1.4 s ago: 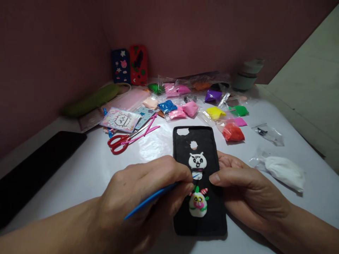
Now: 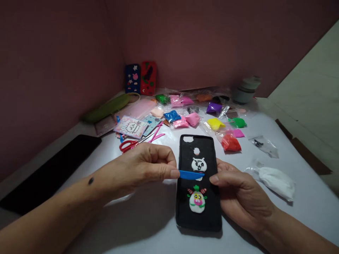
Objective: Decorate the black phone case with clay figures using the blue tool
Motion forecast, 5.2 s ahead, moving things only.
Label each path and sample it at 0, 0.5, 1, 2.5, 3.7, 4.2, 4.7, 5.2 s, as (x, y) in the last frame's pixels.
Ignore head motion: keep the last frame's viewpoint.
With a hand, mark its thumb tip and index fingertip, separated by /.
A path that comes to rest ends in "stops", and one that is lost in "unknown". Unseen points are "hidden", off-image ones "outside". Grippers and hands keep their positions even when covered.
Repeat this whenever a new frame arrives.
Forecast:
blue plastic sculpting tool: (183, 174) (182, 178) (184, 176) (189, 182) (180, 171) (185, 180) stops
left hand: (185, 173)/(171, 178) (187, 178)/(169, 178) (185, 172)/(168, 179) (189, 178)/(175, 189) (181, 166)/(165, 174) (187, 179)/(170, 185) (186, 178)/(175, 188) (184, 177)/(174, 185)
right hand: (211, 182)/(195, 157) (210, 183)/(194, 159) (209, 183)/(195, 160) (197, 181)/(192, 165) (207, 188)/(193, 161) (207, 189)/(194, 163) stops

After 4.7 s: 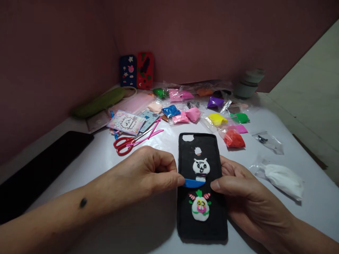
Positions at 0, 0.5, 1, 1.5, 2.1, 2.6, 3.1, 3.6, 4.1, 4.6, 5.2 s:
black phone case with white clay cartoon figures: (201, 186) (201, 185) (202, 186) (200, 179) (201, 177) (202, 181) (202, 181) (199, 179) (200, 179) stops
blue plastic sculpting tool: (186, 183) (185, 181) (181, 174) (166, 139) (176, 152) (173, 149) (169, 144) (169, 146) (167, 132) (161, 125) (166, 149)
left hand: (188, 179)/(175, 190) (186, 178)/(174, 187) (179, 166)/(160, 176) (168, 155)/(174, 158) (179, 166)/(181, 178) (175, 166)/(182, 173) (170, 166)/(178, 167) (169, 168)/(179, 169) (167, 151)/(173, 147) (169, 134)/(173, 144) (188, 162)/(177, 167)
right hand: (210, 188)/(197, 162) (212, 189)/(199, 163) (212, 181)/(196, 154) (212, 171)/(199, 148) (210, 163)/(197, 144) (219, 147)/(213, 135) (214, 145)/(210, 136) (214, 153)/(207, 143) (212, 162)/(196, 140) (213, 163)/(198, 141) (214, 167)/(195, 145)

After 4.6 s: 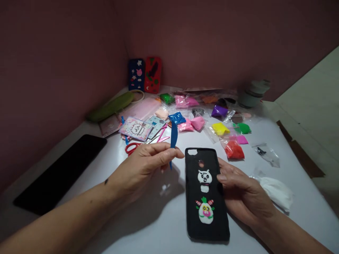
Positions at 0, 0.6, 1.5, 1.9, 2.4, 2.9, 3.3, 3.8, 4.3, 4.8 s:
blue plastic sculpting tool: (173, 143) (179, 168) (180, 191) (181, 190) (179, 193) (181, 189) (180, 188) (179, 187) (178, 190) (178, 186)
left hand: (180, 152)/(183, 160) (197, 182)/(188, 184) (202, 197)/(198, 202) (201, 194)/(198, 201) (203, 195)/(199, 200) (204, 195)/(200, 202) (203, 193)/(200, 198) (203, 194)/(200, 199) (201, 193)/(199, 199) (201, 190)/(198, 197)
right hand: (216, 179)/(203, 156) (217, 182)/(200, 160) (219, 185)/(210, 166) (219, 186)/(210, 168) (219, 186)/(211, 169) (220, 187)/(211, 168) (220, 186)/(210, 166) (220, 185)/(210, 166) (220, 185)/(211, 166) (221, 185)/(213, 168)

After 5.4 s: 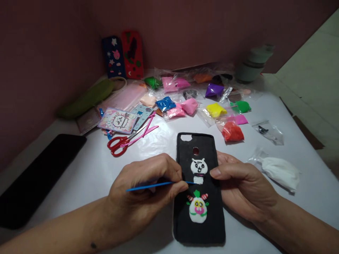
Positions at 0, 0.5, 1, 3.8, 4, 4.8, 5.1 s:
black phone case with white clay cartoon figures: (198, 187) (197, 187) (198, 189) (200, 200) (200, 198) (198, 199) (198, 200)
blue plastic sculpting tool: (158, 185) (163, 188) (163, 194) (154, 182) (154, 182) hidden hidden
left hand: (188, 188)/(182, 197) (193, 193)/(187, 199) (192, 192)/(188, 202) unknown
right hand: (214, 176)/(202, 156) (212, 177)/(203, 155) (213, 178)/(201, 154) (213, 193)/(232, 182) (214, 192)/(234, 182) (210, 185)/(217, 170) (212, 188)/(224, 176)

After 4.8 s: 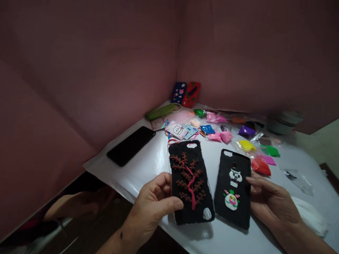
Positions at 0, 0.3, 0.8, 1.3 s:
right hand: (245, 178)/(250, 173) (246, 178)/(254, 177) (246, 177)/(255, 177) (244, 179)/(239, 162)

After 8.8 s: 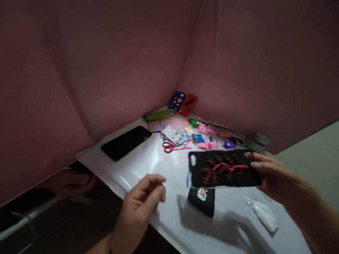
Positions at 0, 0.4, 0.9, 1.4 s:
black phone case with red branch design: (225, 169) (140, 204) (96, 215) hidden
left hand: (160, 188)/(164, 183) (93, 181)/(93, 175) outside (26, 198)/(34, 186)
right hand: (244, 154)/(238, 154) (165, 182)/(161, 177) (105, 203)/(103, 209) (80, 221)/(89, 207)

